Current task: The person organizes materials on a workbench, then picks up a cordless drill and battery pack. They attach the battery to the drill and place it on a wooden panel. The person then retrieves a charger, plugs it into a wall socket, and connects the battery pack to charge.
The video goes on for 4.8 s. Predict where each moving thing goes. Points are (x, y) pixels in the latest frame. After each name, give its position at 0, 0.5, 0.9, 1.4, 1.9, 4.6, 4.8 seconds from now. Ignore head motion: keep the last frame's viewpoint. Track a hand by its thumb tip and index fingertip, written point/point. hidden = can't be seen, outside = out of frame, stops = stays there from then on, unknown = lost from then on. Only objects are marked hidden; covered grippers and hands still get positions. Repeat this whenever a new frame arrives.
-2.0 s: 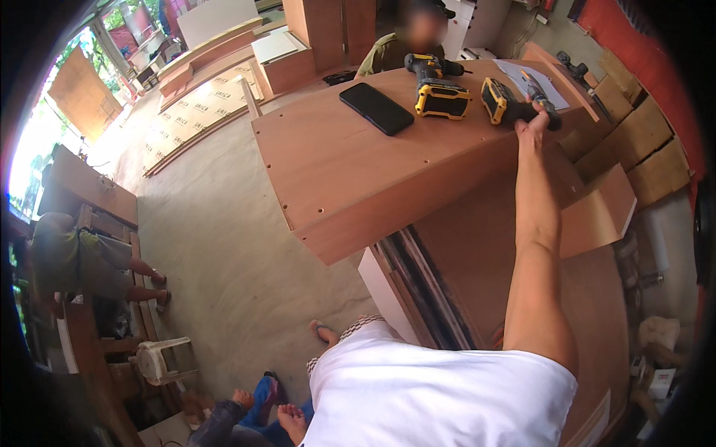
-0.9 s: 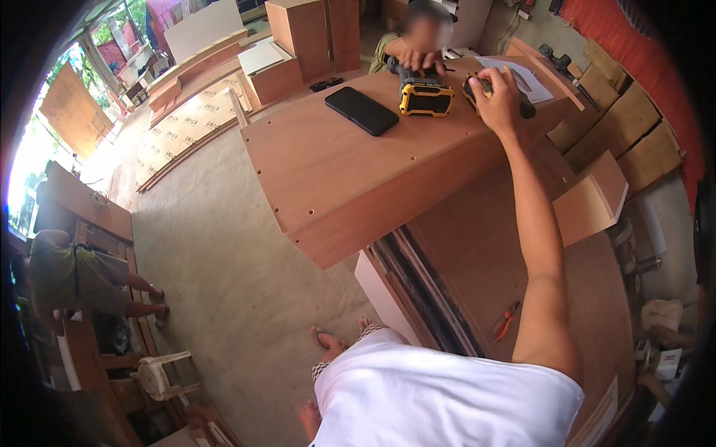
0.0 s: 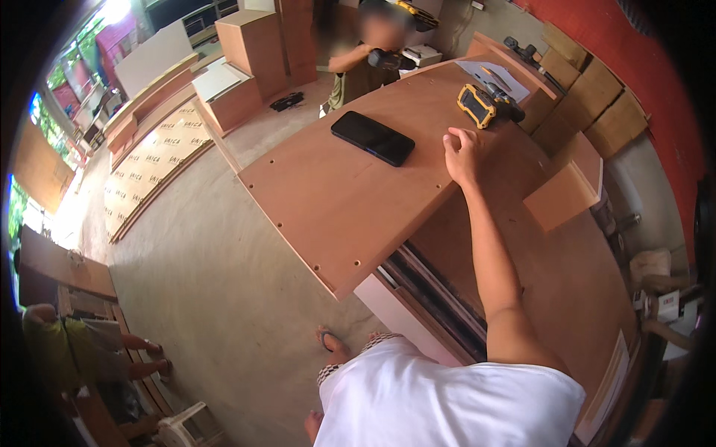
left hand: (318, 409)/(316, 411) (269, 357)/(273, 358) (278, 364)/(280, 366) (270, 373)/(272, 374) (271, 361)/(274, 363) (402, 415)/(412, 413) (373, 418)/(381, 415)
right hand: (444, 136)/(450, 129) (456, 140)/(454, 134) (458, 137)/(455, 134) (472, 327)/(439, 309) (302, 259)/(294, 252) (381, 151)/(378, 156) (339, 235)/(335, 234)

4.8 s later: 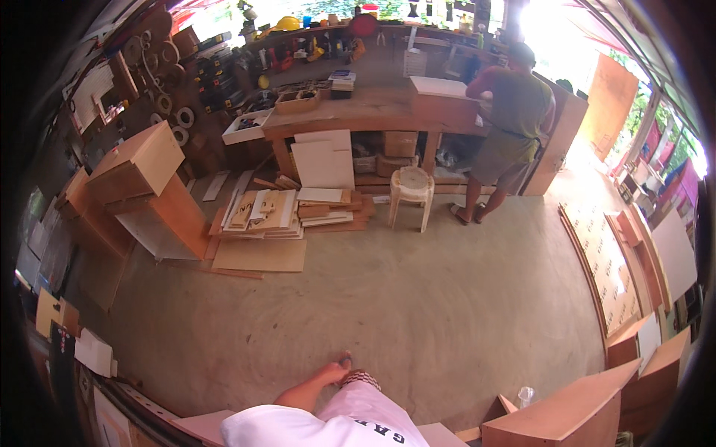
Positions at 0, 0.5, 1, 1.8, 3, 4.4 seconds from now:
yellow and black battery pack: hidden (359, 346) (321, 274) (304, 195) (344, 155) (330, 141)
left hand: (348, 371)/(342, 377) (347, 323)/(362, 338) (317, 263)/(324, 270) (297, 198)/(306, 200) (346, 154)/(335, 156) (289, 190)/(287, 195)
right hand: (565, 446)/(561, 444) (370, 336)/(372, 326) (322, 268)/(325, 254) (313, 192)/(305, 182) (352, 153)/(341, 161) (333, 134)/(326, 143)

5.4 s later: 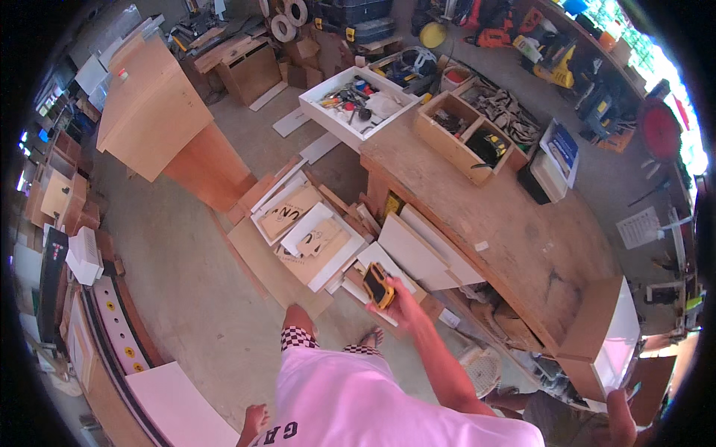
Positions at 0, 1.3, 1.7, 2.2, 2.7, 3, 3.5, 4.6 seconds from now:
yellow and black battery pack: (378, 286) (420, 151) (416, 151) (417, 156) (416, 166) (417, 170) (414, 177) (416, 178)
left hand: (265, 400)/(266, 405) (213, 223)/(216, 227) (261, 154)/(265, 154) (313, 110)/(313, 112) (322, 108)/(315, 96) (327, 92)/(319, 77) outside outside
right hand: (392, 276)/(383, 275) (406, 157)/(421, 146) (403, 156)/(418, 147) (403, 158)/(420, 149) (402, 166)/(419, 158) (402, 171)/(420, 163) (397, 178)/(416, 170) (402, 179)/(421, 178)

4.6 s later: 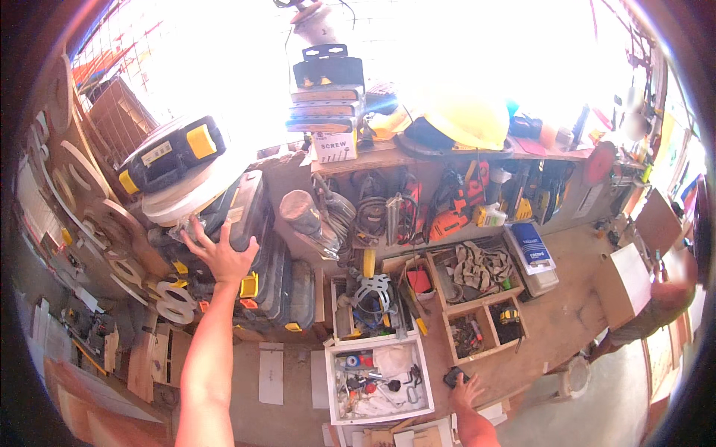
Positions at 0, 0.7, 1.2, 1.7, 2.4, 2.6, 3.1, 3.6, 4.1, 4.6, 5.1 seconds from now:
black corded battery charger: hidden hidden hidden hidden (403, 66) (442, 62) (500, 158) (473, 137) (486, 221) (465, 334) (472, 342)
right hand: (451, 390)/(460, 376) (402, 123)/(410, 115) (402, 116)/(401, 102) (398, 103)/(400, 76) (402, 81)/(423, 72) (454, 57)/(452, 74) (529, 178)/(524, 154) (500, 165)/(490, 132) (503, 264)/(484, 221) (460, 370)/(448, 338) (438, 353)/(465, 340)

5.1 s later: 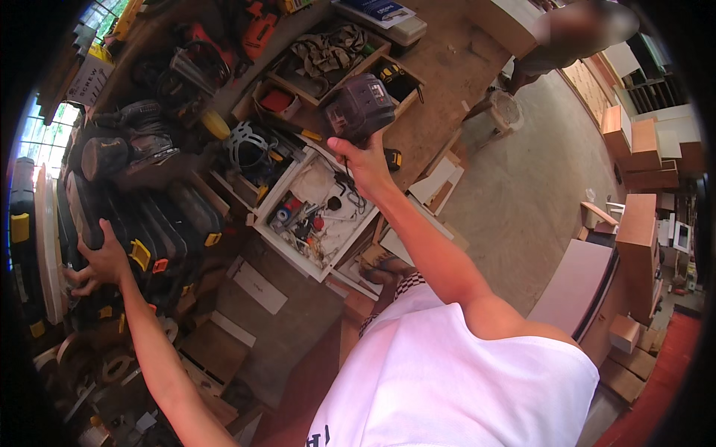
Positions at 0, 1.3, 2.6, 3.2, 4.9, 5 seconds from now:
yellow and black battery pack: (393, 160) (393, 160) hidden hidden (360, 283) (363, 281)
black corded battery charger: (358, 110) (342, 184) (319, 254) (369, 315) (319, 350) (323, 350)
left hand: (102, 219)/(82, 233) (97, 220)/(79, 235) (310, 300)/(287, 280) (344, 345)/(338, 329) (334, 368)/(285, 341) (342, 366)/(285, 343)
right hand: (328, 143)/(351, 113) (350, 184)/(339, 186) (359, 212)/(361, 215) (331, 218)/(330, 222) (367, 304)/(334, 280) (366, 301)/(336, 278)

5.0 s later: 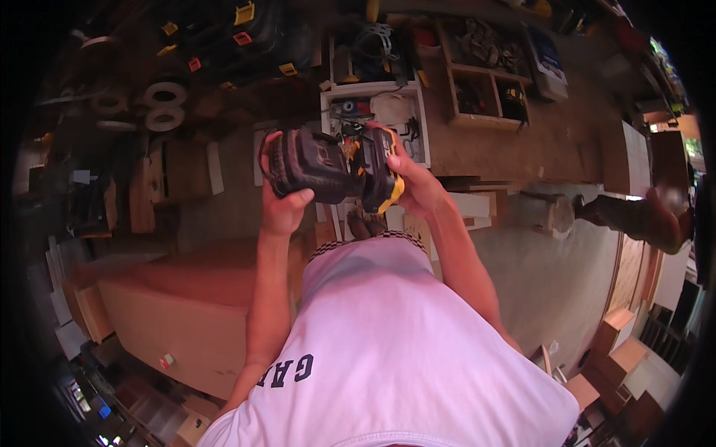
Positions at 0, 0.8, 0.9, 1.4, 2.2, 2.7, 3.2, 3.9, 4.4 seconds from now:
yellow and black battery pack: (378, 169) (410, 181) (410, 188) (412, 201) (417, 206) (412, 205) (396, 202) (408, 186) (403, 179)
black corded battery charger: (309, 164) (373, 194) (374, 198) (380, 204) (380, 211) (375, 209) (356, 200) (365, 198) (368, 190)
left hand: (308, 189)/(287, 134) (384, 223)/(365, 178) (385, 228)/(365, 185) (386, 230)/(368, 192) (383, 233)/(368, 204) (381, 238)/(374, 181) (352, 198)/(356, 149) (355, 159)/(383, 167) (354, 152)/(390, 157)
right hand: (387, 152)/(374, 130) (411, 149)/(402, 169) (411, 153)/(405, 166) (407, 171)/(401, 166) (408, 194)/(411, 168) (417, 177)/(418, 176) (385, 227)/(401, 157) (389, 148)/(395, 173) (383, 142)/(398, 160)

